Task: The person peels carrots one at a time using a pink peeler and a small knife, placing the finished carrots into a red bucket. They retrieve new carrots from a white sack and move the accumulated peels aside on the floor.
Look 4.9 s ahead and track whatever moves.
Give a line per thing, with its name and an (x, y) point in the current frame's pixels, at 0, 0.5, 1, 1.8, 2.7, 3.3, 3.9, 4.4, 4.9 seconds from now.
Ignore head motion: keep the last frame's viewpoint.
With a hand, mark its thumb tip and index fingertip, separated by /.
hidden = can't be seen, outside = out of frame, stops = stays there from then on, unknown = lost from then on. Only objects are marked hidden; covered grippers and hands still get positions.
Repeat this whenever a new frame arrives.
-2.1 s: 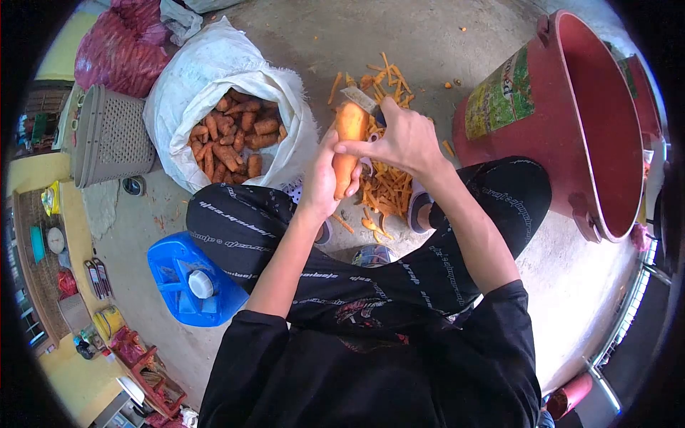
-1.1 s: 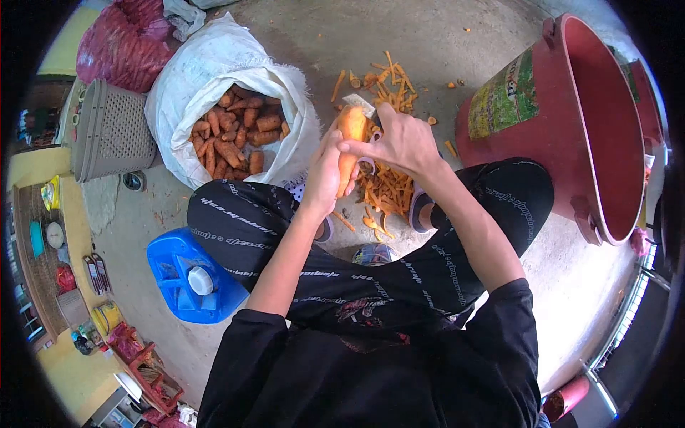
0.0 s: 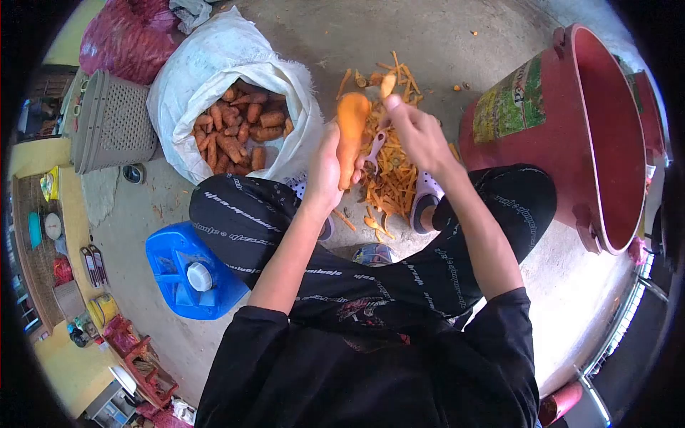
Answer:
large orange carrot: (350, 137) (348, 139) (345, 116) (351, 142) (349, 131) (350, 148) (355, 156) (354, 158) (360, 162)
small blue-handled knife: (407, 128) (410, 130) (377, 146) hidden (389, 191) stops
pink Y-shaped peeler: (374, 153) (374, 153) (374, 153) (374, 153) (401, 93) (407, 132) (381, 151) (376, 150) (377, 140)
left hand: (334, 123)/(358, 128) (345, 131)/(356, 135) (310, 112)/(340, 105) (343, 134)/(357, 137) (337, 121)/(355, 121) (341, 141)/(354, 137) (337, 144)/(362, 138) (344, 147)/(363, 143) (356, 153)/(372, 153)
right hand: (387, 102)/(389, 123) (384, 116)/(395, 124) (375, 96)/(366, 111) (374, 146)/(384, 152) (399, 64)/(405, 66) (421, 83)/(412, 90) (411, 95)/(391, 115) (388, 94)/(376, 116) (382, 83)/(375, 103)

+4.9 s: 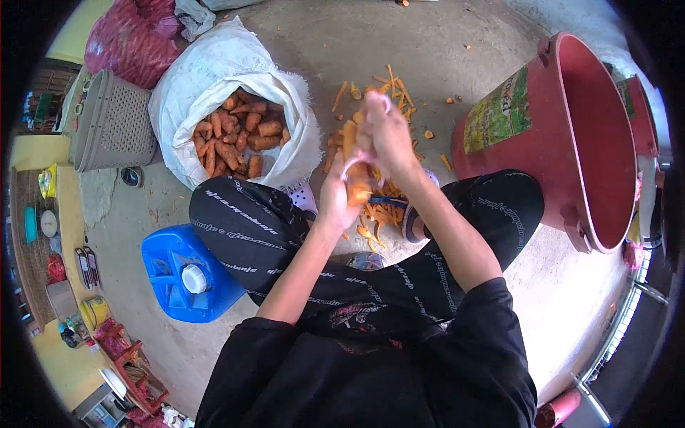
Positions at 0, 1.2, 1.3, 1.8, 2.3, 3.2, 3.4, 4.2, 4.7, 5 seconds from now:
large orange carrot: (353, 167) (345, 173) (346, 174) (348, 176) (369, 199) (342, 174) (354, 189) (347, 183) (344, 172) (358, 188)
pink Y-shaped peeler: (369, 147) (375, 169) (370, 169) (373, 164) (387, 117) (370, 175) (372, 155) (394, 115) (368, 171) (369, 152)
left hand: (349, 158)/(365, 159) (330, 166)/(352, 162) (333, 166)/(350, 173) (338, 165)/(356, 168) (351, 196)/(367, 198) (325, 167)/(351, 166) (341, 179)/(366, 174) (333, 174)/(355, 170) (329, 167)/(352, 168) (344, 178)/(362, 177)
right hand: (375, 93)/(368, 112) (403, 109)/(382, 128) (395, 113)/(376, 133) (389, 104)/(375, 123) (401, 80)/(394, 92) (391, 115)/(371, 137) (390, 97)/(374, 121) (413, 71)/(402, 79) (380, 114)/(367, 132) (380, 91)/(373, 107)

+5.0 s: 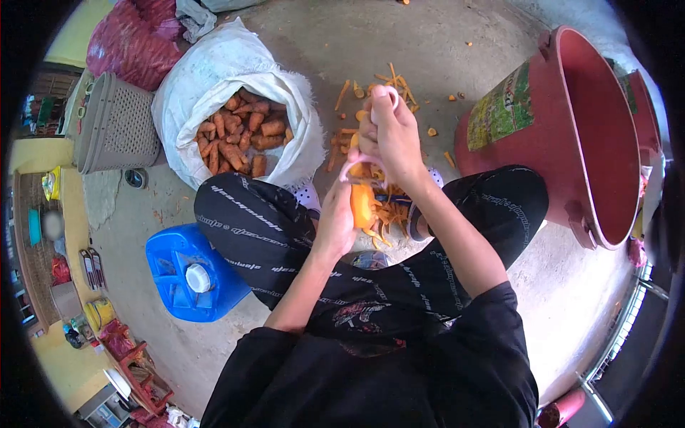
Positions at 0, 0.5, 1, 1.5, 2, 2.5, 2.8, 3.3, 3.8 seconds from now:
large orange carrot: (361, 185) (359, 189) (345, 171) (341, 172) (337, 164) (340, 168) (355, 183) (361, 187) (343, 169)
pink Y-shaped peeler: (370, 148) (385, 91) (376, 171) (374, 166) (364, 165) (359, 164) (361, 155) (373, 101) (395, 139)
left hand: (346, 175)/(365, 174) (345, 181)/(368, 174) (329, 164)/(354, 162) (325, 167)/(347, 171) (324, 165)/(344, 167) (329, 166)/(350, 169) (343, 173)/(360, 163) (342, 181)/(371, 179) (324, 159)/(352, 156)
right hand: (380, 87)/(374, 103) (377, 70)/(380, 79) (396, 113)/(378, 133) (389, 112)/(377, 131) (366, 104)/(361, 124) (357, 108)/(353, 125) (357, 103)/(356, 119) (372, 66)/(373, 78) (415, 78)/(401, 93)

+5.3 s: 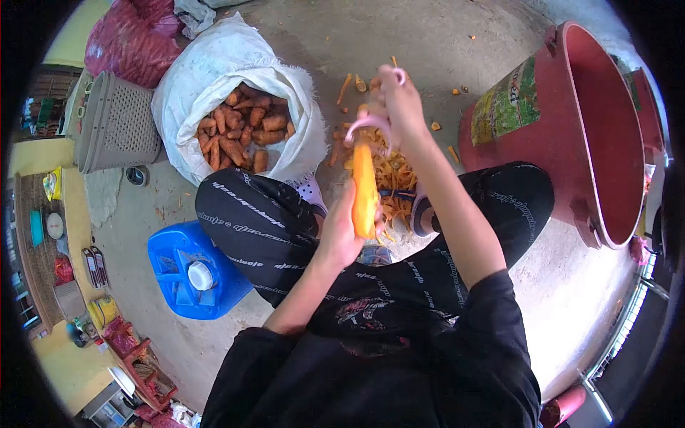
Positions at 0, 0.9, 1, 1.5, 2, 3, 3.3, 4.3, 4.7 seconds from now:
large orange carrot: (364, 190) (332, 156) (330, 160) (350, 170) (353, 177) (370, 195) (370, 193) (351, 193) (352, 190)
pink Y-shaped peeler: (378, 113) (394, 142) (400, 146) (367, 149) (379, 71) (390, 125) (378, 99) (361, 120) (362, 99)
left hand: (346, 182)/(372, 176) (329, 154)/(338, 149) (312, 154)/(335, 150) (333, 170)/(358, 164) (334, 169)/(363, 161) (350, 177)/(378, 176) (350, 183)/(385, 179) (333, 183)/(356, 182) (331, 184)/(360, 181)
right hand: (383, 69)/(381, 81) (370, 108)/(378, 115) (406, 82)/(400, 104) (360, 91)/(365, 110) (371, 55)/(386, 57) (396, 69)/(395, 86) (376, 59)/(374, 72) (368, 73)/(368, 91) (356, 93)/(370, 95)

